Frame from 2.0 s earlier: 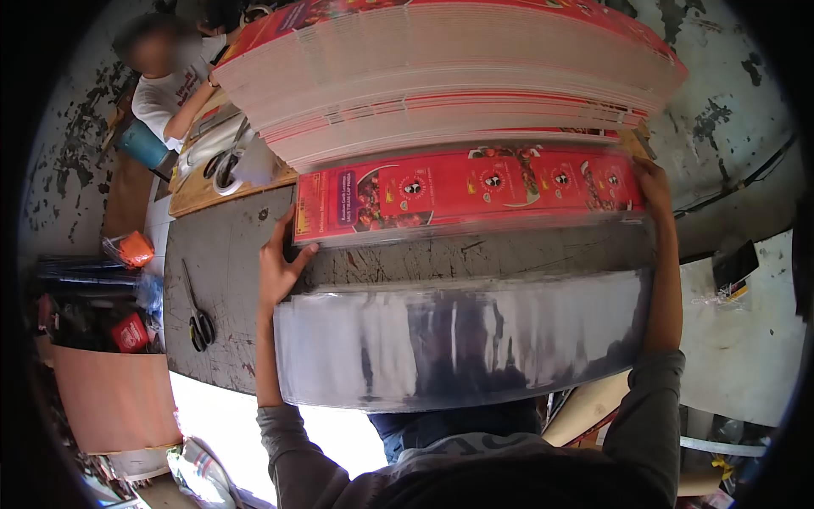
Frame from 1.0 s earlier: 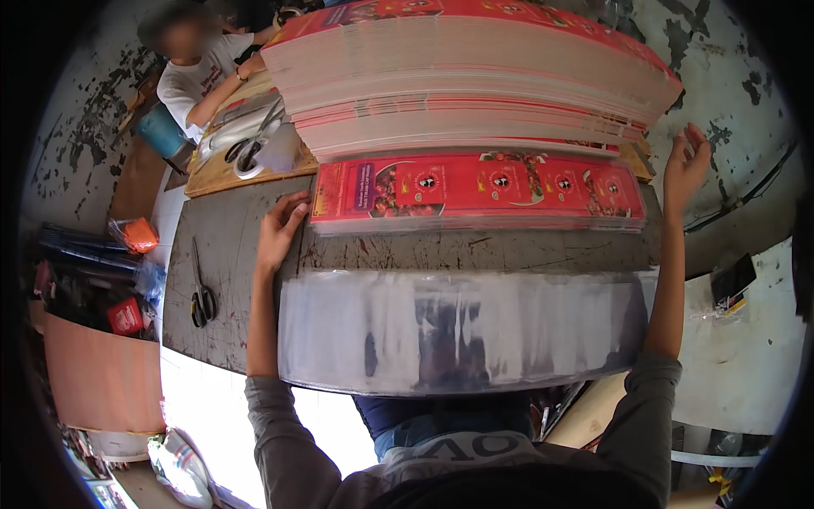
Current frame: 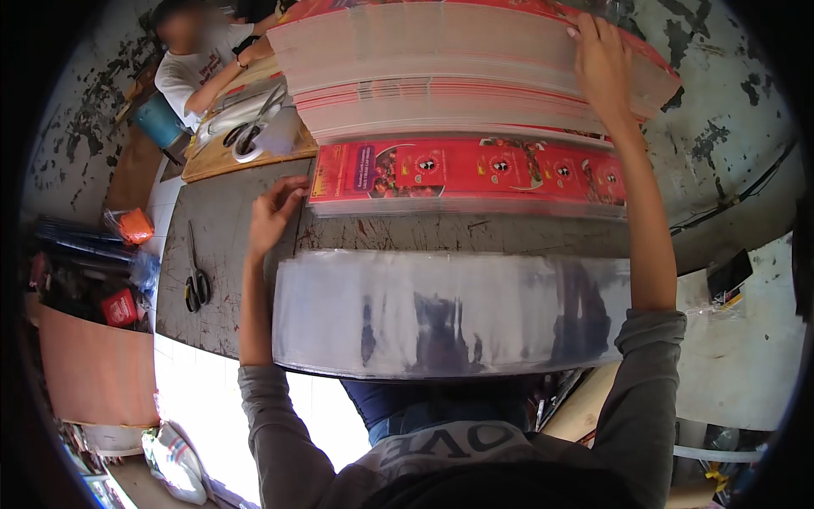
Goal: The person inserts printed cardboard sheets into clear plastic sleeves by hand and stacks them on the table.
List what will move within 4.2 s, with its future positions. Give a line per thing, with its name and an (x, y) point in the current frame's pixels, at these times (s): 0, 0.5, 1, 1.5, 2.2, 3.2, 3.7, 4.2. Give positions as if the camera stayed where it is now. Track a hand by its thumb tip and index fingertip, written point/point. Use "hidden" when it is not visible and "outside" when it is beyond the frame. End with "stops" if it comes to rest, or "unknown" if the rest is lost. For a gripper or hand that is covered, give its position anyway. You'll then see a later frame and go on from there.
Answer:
red printed cardboard sheet: (477, 3) (507, 54) (504, 292) (496, 274) (498, 268) (515, 266) (502, 272) (510, 247)
clear plastic sleeve: (460, 314) (460, 314) (460, 314) (460, 314) (465, 331) (463, 322) (463, 323) (472, 317)
left hand: (298, 193)/(304, 181) (357, 303)/(340, 259) (354, 302)/(341, 280) (344, 303)/(337, 279) (358, 311)/(346, 276) (358, 310)/(342, 270) (362, 310)/(338, 275) (361, 313)/(343, 293)
right hand: (570, 31)/(573, 16) (643, 144)/(642, 130) (574, 360)/(593, 319) (563, 320)/(596, 264) (567, 315)/(598, 262) (577, 314)/(639, 273) (581, 303)/(626, 267) (597, 280)/(643, 248)

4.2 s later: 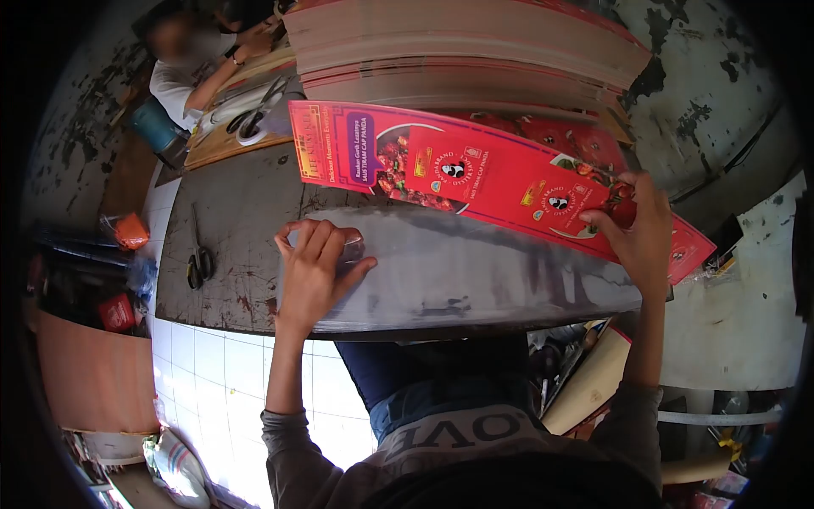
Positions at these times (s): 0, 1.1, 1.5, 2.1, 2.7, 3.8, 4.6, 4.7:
red printed cardboard sheet: (500, 182) (482, 189) (479, 196) (471, 198) (485, 199) (486, 204) (478, 223) (477, 227)
clear plastic sleeve: (471, 267) (480, 266) (460, 265) (453, 267) (458, 270) (453, 271) (462, 270) (464, 272)
left hand: (364, 263)/(347, 240) (310, 234)/(305, 239) (289, 224)/(291, 213) (295, 232)/(272, 210) (294, 232)/(275, 211) (294, 232)/(278, 213) (293, 229)/(283, 212) (293, 230)/(285, 213)
right hand: (584, 213)/(622, 180) (555, 196)/(564, 170) (549, 190)/(562, 171) (539, 186)/(551, 166) (554, 186)/(564, 160) (559, 189)/(567, 166) (541, 205)/(545, 182) (539, 208)/(541, 186)

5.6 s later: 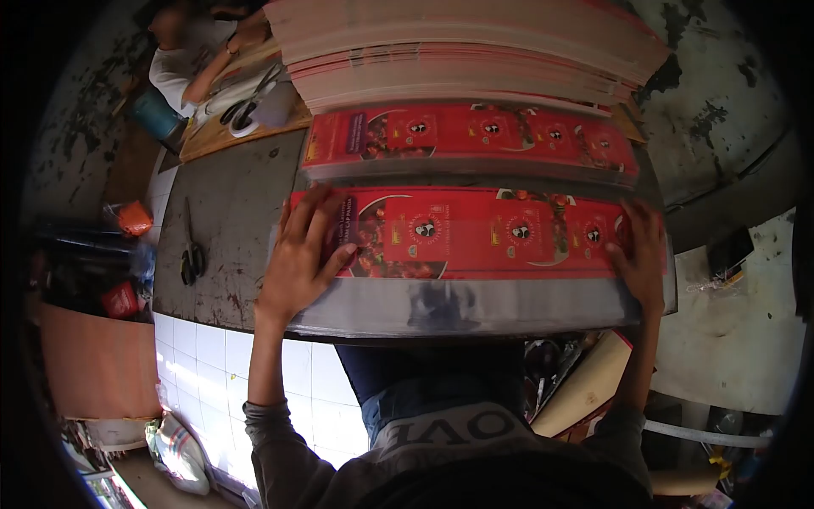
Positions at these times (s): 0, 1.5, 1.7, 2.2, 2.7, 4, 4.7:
red printed cardboard sheet: (471, 232) (472, 244) (472, 245) (473, 249) (473, 254) (473, 266) (473, 268)
left hand: (348, 245)/(340, 195) (337, 237)/(331, 203) (337, 236)/(331, 204) (336, 235)/(331, 205) (334, 233)/(330, 204) (323, 232)/(323, 221) (340, 246)/(330, 228)
right hand: (605, 247)/(626, 201) (606, 246)/(626, 212) (605, 247)/(627, 212) (607, 247)/(628, 217) (605, 246)/(629, 219) (627, 238)/(636, 231) (616, 245)/(634, 234)

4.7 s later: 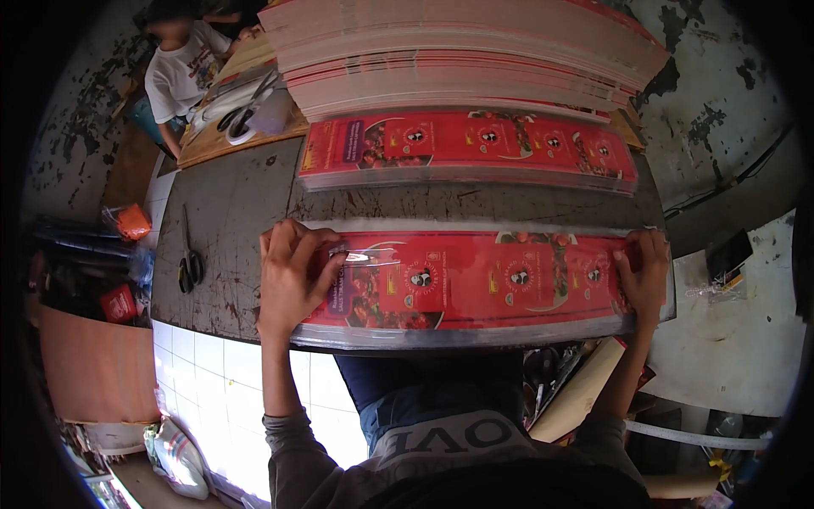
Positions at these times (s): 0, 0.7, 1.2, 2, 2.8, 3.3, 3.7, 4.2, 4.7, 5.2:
red printed cardboard sheet: (471, 279) (472, 280) (470, 281) (469, 292) (470, 298) (471, 296) (470, 295) (475, 298) (478, 311) (502, 322)
clear plastic sleeve: (468, 288) (469, 289) (468, 286) (467, 290) (467, 293) (468, 291) (469, 290) (475, 294) (478, 309) (502, 319)
left hand: (337, 257)/(327, 239) (334, 254)/(322, 238) (339, 253)/(325, 242) (334, 245)/(325, 239) (313, 242)/(301, 237) (296, 251)/(286, 238) (284, 304)/(275, 285) (268, 291)/(269, 269) (255, 316)/(268, 276) (227, 337)/(279, 287)
right hand: (615, 254)/(633, 242) (615, 252)/(635, 245) (611, 252)/(634, 250) (614, 248)/(627, 248) (641, 243)/(652, 247) (652, 246)/(655, 243) (663, 279)/(667, 266) (689, 286)/(696, 268) (680, 332)/(690, 304) (729, 292)/(721, 276)

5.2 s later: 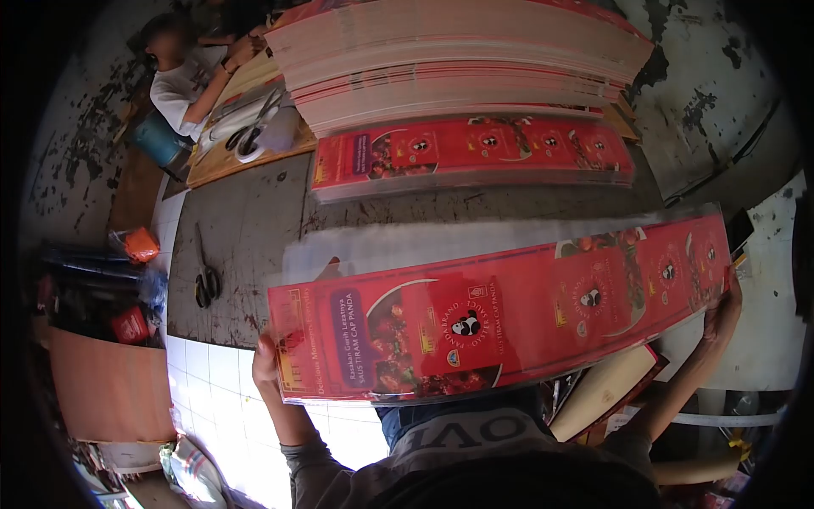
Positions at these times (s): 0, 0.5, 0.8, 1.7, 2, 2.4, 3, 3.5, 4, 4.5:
red printed cardboard sheet: (515, 314) (484, 139) (472, 151) (463, 138) stops
clear plastic sleeve: (515, 312) (484, 139) (472, 151) (463, 138) stops
red printed cardboard sheet: hidden outside outside outside outside outside outside (448, 2) (355, 93) (319, 142)
clear plastic sleeve: (445, 242) (445, 242) (445, 242) (445, 242) (445, 242) (445, 242) (464, 277) (469, 280) (475, 285) (466, 290)
left hand: (253, 343)/(301, 294) (286, 150)/(295, 151) (328, 197)/(307, 159) (376, 279)/(353, 225) (374, 281)/(356, 243) (372, 280)/(360, 243) (371, 280)/(361, 257) (352, 274)/(331, 275) (343, 276)/(331, 273) (325, 267)/(314, 265)
right hand: (731, 269)/(723, 254) (670, 158)/(658, 157) (632, 172)/(631, 164) (597, 103)/(596, 76) (526, 16)/outside (518, 18)/outside (531, 5)/outside (526, 15)/outside (422, 97)/(439, 70) (331, 141)/(347, 109)

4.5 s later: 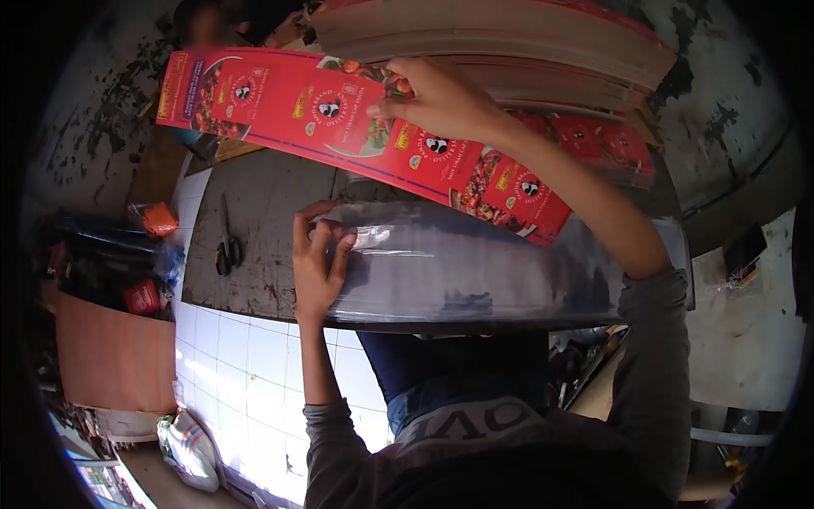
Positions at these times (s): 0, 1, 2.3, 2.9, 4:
red printed cardboard sheet: (356, 120) (491, 209) (501, 208) stops
clear plastic sleeve: (490, 267) (473, 270) (473, 279) stops
left hand: (354, 236)/(343, 234) (317, 221)/(312, 203) (320, 225)/(312, 215) (322, 223)/(314, 219) (323, 223)/(319, 223)
right hand: (371, 115)/(387, 89) (575, 234)/(548, 184) (446, 183)/(447, 146) stops

